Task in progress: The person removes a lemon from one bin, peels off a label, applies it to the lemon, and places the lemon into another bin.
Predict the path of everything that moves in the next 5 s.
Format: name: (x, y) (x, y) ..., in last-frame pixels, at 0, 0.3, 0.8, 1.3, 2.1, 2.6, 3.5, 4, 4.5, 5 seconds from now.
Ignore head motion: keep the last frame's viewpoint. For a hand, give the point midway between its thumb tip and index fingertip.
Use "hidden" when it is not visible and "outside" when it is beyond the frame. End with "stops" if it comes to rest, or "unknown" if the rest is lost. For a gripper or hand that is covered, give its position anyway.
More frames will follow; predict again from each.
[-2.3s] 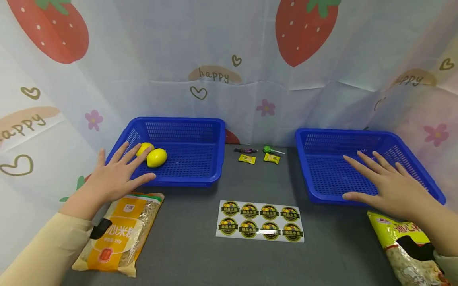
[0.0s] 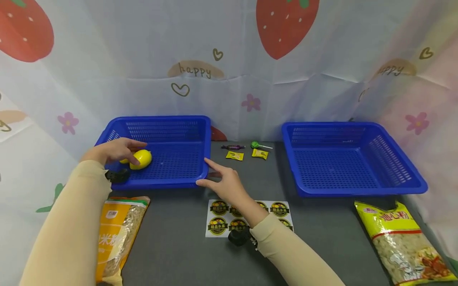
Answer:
yellow lemon: (141, 160) (144, 162) (148, 163) (146, 156) (151, 144) (170, 151) (210, 168) (230, 170) (243, 172) (246, 175)
left hand: (148, 154) (149, 158) (155, 158) (153, 152) (157, 137) (172, 145) (208, 161) (224, 167) (235, 170) (238, 171)
right hand: (200, 167) (200, 168) (201, 167) (200, 167) (201, 167) (204, 166) (217, 165) (232, 168) (244, 169) (247, 171)

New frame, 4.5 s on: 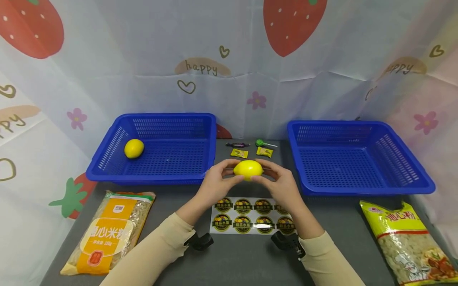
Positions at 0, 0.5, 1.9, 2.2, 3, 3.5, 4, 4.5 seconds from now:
left hand: (239, 167) (242, 169) (243, 172) (243, 173) (222, 193) (222, 195) (227, 194) (229, 194)
right hand: (249, 166) (252, 168) (252, 170) (253, 171) (247, 194) (243, 202) (246, 195) (246, 195)

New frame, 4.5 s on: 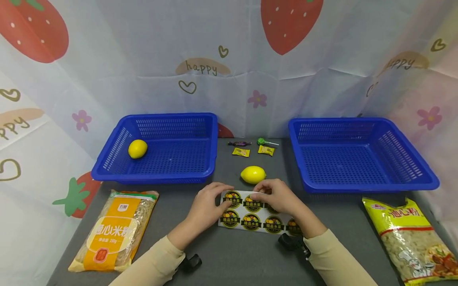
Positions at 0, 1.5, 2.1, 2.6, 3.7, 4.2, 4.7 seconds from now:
yellow lemon: (253, 175) (253, 175) (253, 175) (253, 175) (249, 187) (247, 189) (245, 191)
right hand: (248, 193) (246, 195) (250, 174) (251, 167) (243, 180) stops

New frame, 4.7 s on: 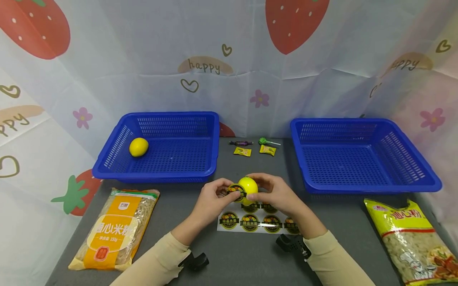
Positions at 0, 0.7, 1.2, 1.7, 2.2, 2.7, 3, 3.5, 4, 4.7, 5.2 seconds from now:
round black and gold sticker: (237, 192) (237, 191) (238, 191) (241, 192) (244, 191) (246, 191) (248, 191) stops
left hand: (235, 187) (236, 187) (238, 188) (237, 189) (237, 189) (238, 189) (238, 188) (238, 188) (237, 187) (237, 185) (244, 180)
right hand: (243, 183) (242, 183) (242, 182) (243, 181) (245, 182) (245, 181) (247, 180) (244, 180) (246, 180) (249, 178) (250, 177)

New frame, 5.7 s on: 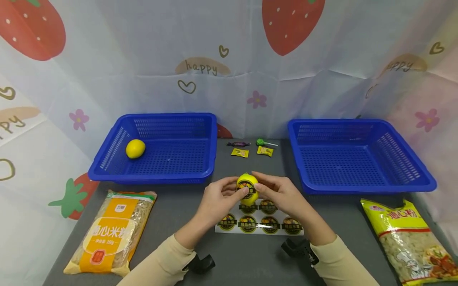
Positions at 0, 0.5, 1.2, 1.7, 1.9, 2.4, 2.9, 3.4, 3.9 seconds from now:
yellow lemon: (247, 189) (249, 190) (249, 190) (250, 192) (251, 192) (260, 193) (276, 187) (304, 172) (333, 179)
round black and gold sticker: (245, 189) (247, 191) (249, 191) (251, 192) (251, 191) (259, 192) (280, 187) (312, 170) hidden
left hand: (241, 180) (243, 181) (244, 182) (246, 182) (247, 182) (254, 182) (273, 178) (302, 165) (307, 159)
right hand: (250, 176) (278, 160) (350, 151) (405, 156) (415, 161) (403, 170) unknown

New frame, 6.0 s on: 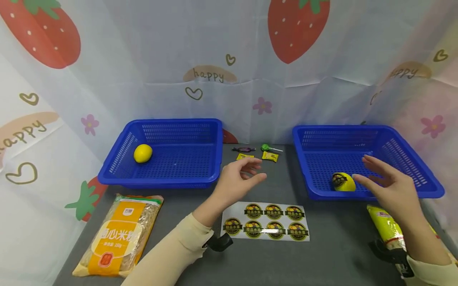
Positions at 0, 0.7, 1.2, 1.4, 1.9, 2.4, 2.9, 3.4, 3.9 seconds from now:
yellow lemon: (143, 153) (143, 153) (143, 153) (143, 153) (143, 153) (150, 155) (157, 149) (174, 141) (191, 146)
left hand: (259, 167) (195, 153) (166, 136) (158, 135) (156, 140) (154, 151) (164, 145) (178, 139) (190, 143)
right hand: (347, 164) (267, 168) (224, 165) (216, 163) (209, 164) stops

